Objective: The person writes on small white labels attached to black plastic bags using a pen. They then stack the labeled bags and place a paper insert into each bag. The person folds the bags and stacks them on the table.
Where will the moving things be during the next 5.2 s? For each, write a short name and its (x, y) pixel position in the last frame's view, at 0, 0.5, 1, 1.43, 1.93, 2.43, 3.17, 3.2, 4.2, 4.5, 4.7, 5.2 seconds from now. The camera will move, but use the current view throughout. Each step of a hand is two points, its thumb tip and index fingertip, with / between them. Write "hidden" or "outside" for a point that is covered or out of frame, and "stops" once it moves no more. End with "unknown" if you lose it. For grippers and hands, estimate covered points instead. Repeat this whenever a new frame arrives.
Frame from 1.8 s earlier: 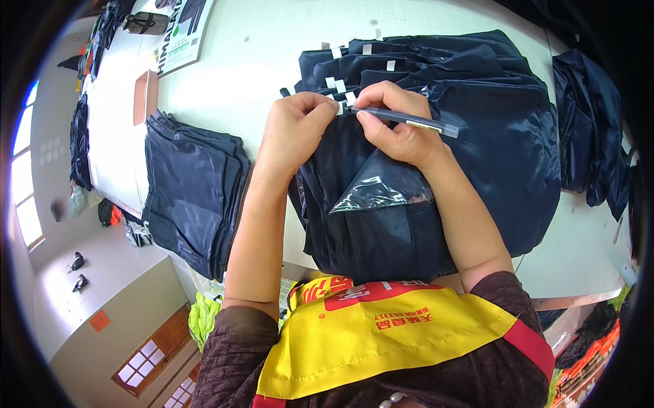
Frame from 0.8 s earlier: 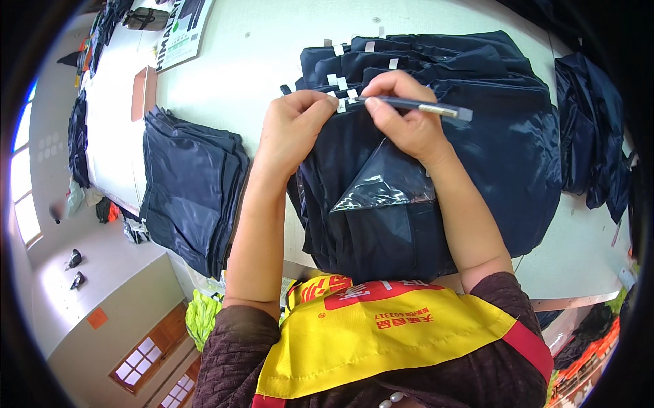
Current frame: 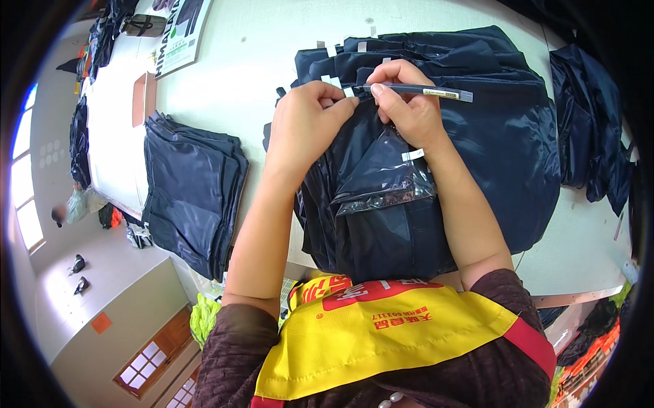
black pen with clear barrel: (421, 91) (411, 102) (407, 103) (452, 76) (416, 95) (417, 98) (406, 105) (407, 105) (398, 100) (397, 101) (391, 107) (389, 107)
left hand: (347, 101)/(336, 98) (339, 88)/(341, 93) (338, 88)/(340, 93) (386, 150)/(385, 141) (339, 125)/(322, 117) (344, 100)/(338, 103) (339, 97)/(338, 100) (339, 97)/(337, 101) (326, 119)/(308, 108) (323, 95)/(323, 98) stops
right hand: (373, 91)/(370, 84) (364, 98)/(366, 90) (361, 99)/(364, 93) (406, 66)/(400, 61) (368, 99)/(367, 93) (370, 100)/(369, 95) (364, 107)/(366, 101) (364, 107)/(366, 100) (351, 102)/(350, 90) (349, 104)/(349, 92) (346, 106)/(347, 96) (343, 108)/(346, 98)

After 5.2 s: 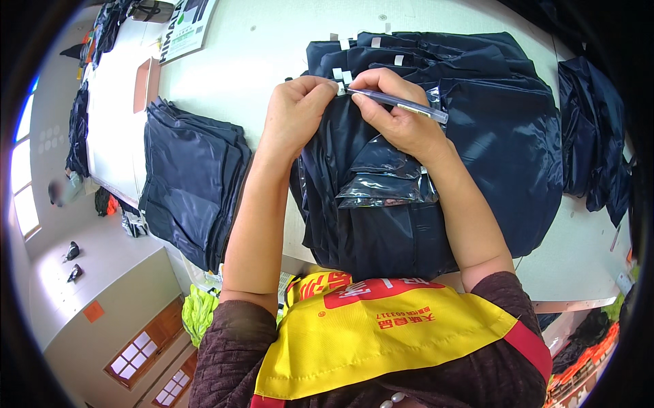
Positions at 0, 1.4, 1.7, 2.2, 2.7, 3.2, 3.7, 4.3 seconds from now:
black pen with clear barrel: (401, 104) (396, 102) (387, 111) (385, 112) (417, 91) (407, 97) (397, 114) (371, 134)
left hand: (330, 85)/(335, 88) (324, 104)/(315, 104) (317, 94)/(322, 99) (317, 92)/(321, 97) (331, 115)/(327, 111) (382, 174)/(369, 152) (317, 134)/(292, 115) (300, 118)/(305, 118)
right hand: (355, 101)/(357, 91) (353, 103)/(349, 92) (346, 109)/(344, 99) (343, 112)/(343, 99) (375, 84)/(364, 74) (363, 96)/(357, 88) (356, 112)/(350, 99) (334, 136)/(329, 117)

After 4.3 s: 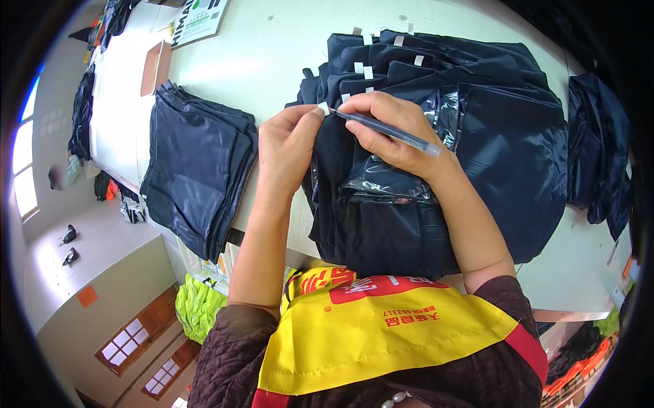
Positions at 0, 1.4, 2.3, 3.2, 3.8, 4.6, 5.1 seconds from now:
black pen with clear barrel: (388, 131) (420, 111) (439, 109) (420, 117) (476, 98) (416, 113) (404, 116)
left hand: (316, 109)/(321, 110) (404, 206)/(407, 197) (366, 96)/(358, 93) (360, 89)/(361, 92) (401, 130)/(400, 123) (341, 122)/(325, 107) (341, 97)/(342, 99)
right hand: (352, 130)/(347, 111) (381, 100)/(380, 84) (397, 96)/(394, 88) (386, 107)/(387, 97) (439, 82)/(427, 71) (374, 109)/(371, 98) (366, 111)/(366, 101)

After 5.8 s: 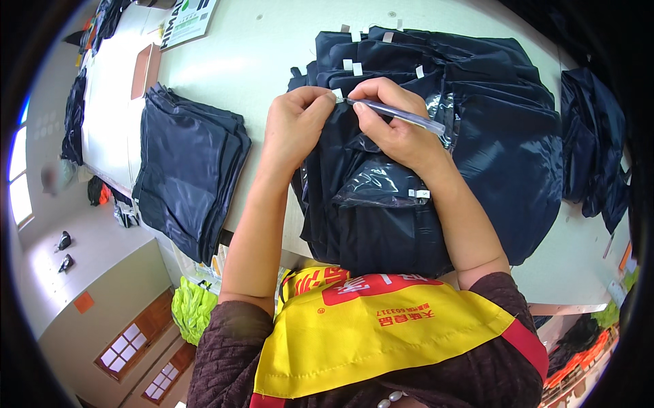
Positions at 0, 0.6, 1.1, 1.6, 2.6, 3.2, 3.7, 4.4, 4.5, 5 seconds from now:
black pen with clear barrel: (399, 113) (492, 83) (475, 90) (464, 86) (503, 79) hidden (452, 186) (532, 216) (523, 217) (487, 207)
bundle of black bags with white labels: (395, 188) (408, 180) (411, 180) (411, 180) (408, 176) (405, 175) (402, 164) (262, 160) (191, 172) (203, 149)
left hand: (329, 97)/(332, 100) (399, 60)/(391, 73) (412, 55)/(405, 58) (404, 56)/(402, 58) (423, 90)/(427, 89) (326, 77)/(353, 110) (405, 183)/(380, 148) (155, 242)/(149, 228) (112, 265)/(109, 251) (167, 212)/(170, 216)
right hand: (359, 109)/(358, 99) (467, 61)/(458, 50) (445, 65)/(444, 58) (434, 66)/(434, 61) (477, 55)/(468, 46) unknown

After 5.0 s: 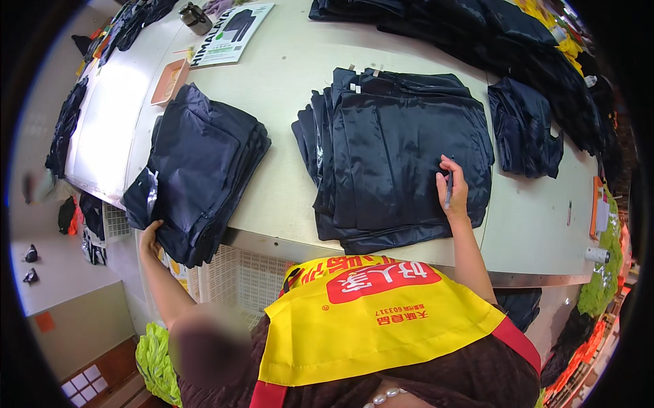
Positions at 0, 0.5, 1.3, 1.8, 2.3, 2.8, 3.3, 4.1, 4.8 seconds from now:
black pen with clear barrel: (449, 187) (447, 148) (396, 110) (391, 113) (390, 113) (410, 101) (391, 106) (385, 109) (428, 88)
left hand: (158, 221)/(159, 227) (289, 115)/(284, 111) (355, 100)/(348, 103) (353, 98)/(347, 102) (352, 98)/(348, 102) (368, 135)/(372, 130) (348, 102)/(338, 93) (346, 95)/(344, 98) (373, 148)/(375, 145)
right hand: (440, 174)/(445, 162) (427, 124)/(423, 111) (373, 101)/(374, 96) (368, 104)/(370, 99) (367, 104)/(369, 100) (384, 91)/(385, 83) (369, 99)/(368, 94) (363, 100)/(364, 96) (411, 78)/(408, 72)

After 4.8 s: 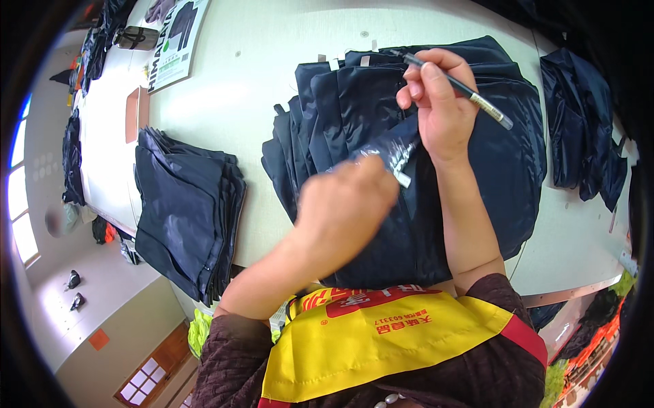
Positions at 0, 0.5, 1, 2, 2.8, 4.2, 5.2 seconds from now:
black pen with clear barrel: (458, 87) (431, 88) (417, 91) (460, 89) (394, 91) (461, 75) (424, 78)
left hand: (372, 192)/(374, 188) (359, 72)/(345, 57) (353, 56)/(353, 61) (386, 122)/(387, 112) (335, 68)/(330, 65) (385, 181)/(392, 176) (367, 43)/(368, 49)
right hand: (425, 69)/(418, 56) (396, 71)/(396, 61) (382, 76)/(385, 66) (421, 64)/(420, 51) (361, 84)/(362, 69) (431, 54)/(427, 39) (395, 62)/(395, 53)

